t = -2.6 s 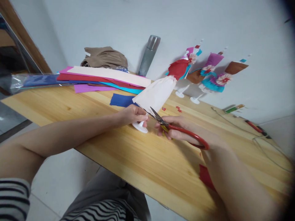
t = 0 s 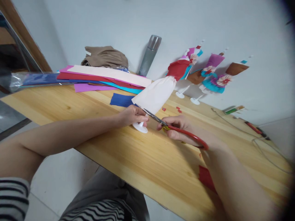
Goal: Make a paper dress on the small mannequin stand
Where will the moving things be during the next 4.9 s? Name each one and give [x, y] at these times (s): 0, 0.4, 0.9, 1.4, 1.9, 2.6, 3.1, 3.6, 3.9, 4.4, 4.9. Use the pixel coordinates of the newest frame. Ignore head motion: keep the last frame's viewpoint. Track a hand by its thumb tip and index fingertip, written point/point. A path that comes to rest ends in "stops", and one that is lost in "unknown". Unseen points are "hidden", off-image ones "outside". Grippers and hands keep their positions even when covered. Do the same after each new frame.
right hand: [166, 135]/[161, 134] [168, 138]/[164, 136] [171, 137]/[159, 133] [165, 136]/[155, 131] [168, 136]/[156, 132] [169, 136]/[158, 134] [169, 137]/[159, 134] [170, 136]/[161, 135] [170, 138]/[163, 136] [172, 138]/[162, 136] [173, 138]/[162, 135]

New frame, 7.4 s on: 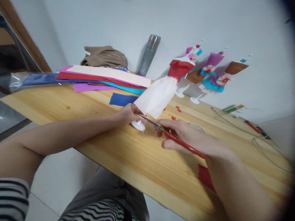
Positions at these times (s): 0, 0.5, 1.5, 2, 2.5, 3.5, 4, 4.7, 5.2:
small mannequin with red and white paper dress: [160, 93] [162, 93] [157, 91] [158, 92] [158, 92] [156, 91] [159, 91] [153, 90] [158, 92]
red-handled scissors: [166, 133] [170, 135] [171, 127] [172, 126] [172, 127] [175, 127] stops
right hand: [158, 146]/[159, 137] [162, 149]/[161, 140] [166, 133]/[160, 132] [166, 133]/[160, 132] [168, 135]/[165, 135] [172, 136]/[162, 132] [172, 135]/[163, 133] [172, 133]/[164, 128] [171, 137]/[162, 131]

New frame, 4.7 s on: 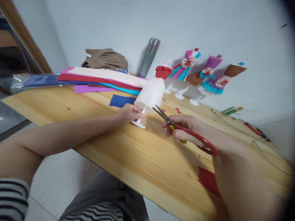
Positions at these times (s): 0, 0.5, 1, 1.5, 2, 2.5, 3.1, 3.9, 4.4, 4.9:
small mannequin with red and white paper dress: [153, 92] [158, 94] [159, 96] stops
right hand: [171, 135]/[164, 130] [170, 138]/[162, 133] [169, 140]/[162, 135] [170, 138]/[162, 135] [170, 138]/[166, 137] [171, 140]/[170, 139] [175, 138]/[166, 138] [180, 140]/[174, 140] [176, 141]/[176, 142] [179, 138]/[166, 139]

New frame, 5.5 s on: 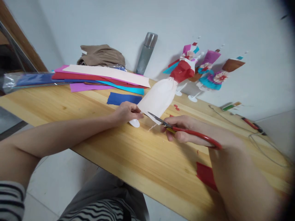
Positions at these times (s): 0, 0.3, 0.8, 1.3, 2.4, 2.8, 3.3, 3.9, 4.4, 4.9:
right hand: [177, 138]/[161, 136] [176, 137]/[163, 137] [171, 136]/[162, 136] [175, 136]/[163, 136] [173, 136]/[158, 134] [174, 137]/[161, 136] [171, 138]/[164, 137] [172, 140]/[177, 138] [168, 139]/[175, 139] [166, 144]/[167, 138]

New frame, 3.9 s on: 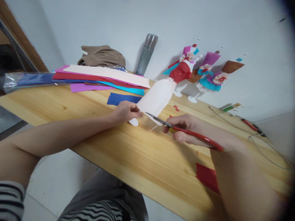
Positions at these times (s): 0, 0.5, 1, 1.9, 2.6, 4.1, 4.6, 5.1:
small mannequin with red and white paper dress: [160, 95] [160, 94] [160, 94] [161, 95] [164, 96] [159, 92] [155, 85] [152, 86]
red-handled scissors: [176, 130] [174, 129] [169, 131] [170, 130] [171, 130] [172, 132] [178, 128] hidden
right hand: [171, 141]/[176, 139] [167, 140]/[175, 139] [166, 145]/[166, 139] [170, 141]/[169, 138] [169, 141]/[170, 139] [162, 143]/[174, 139] [166, 137]/[172, 130] unknown

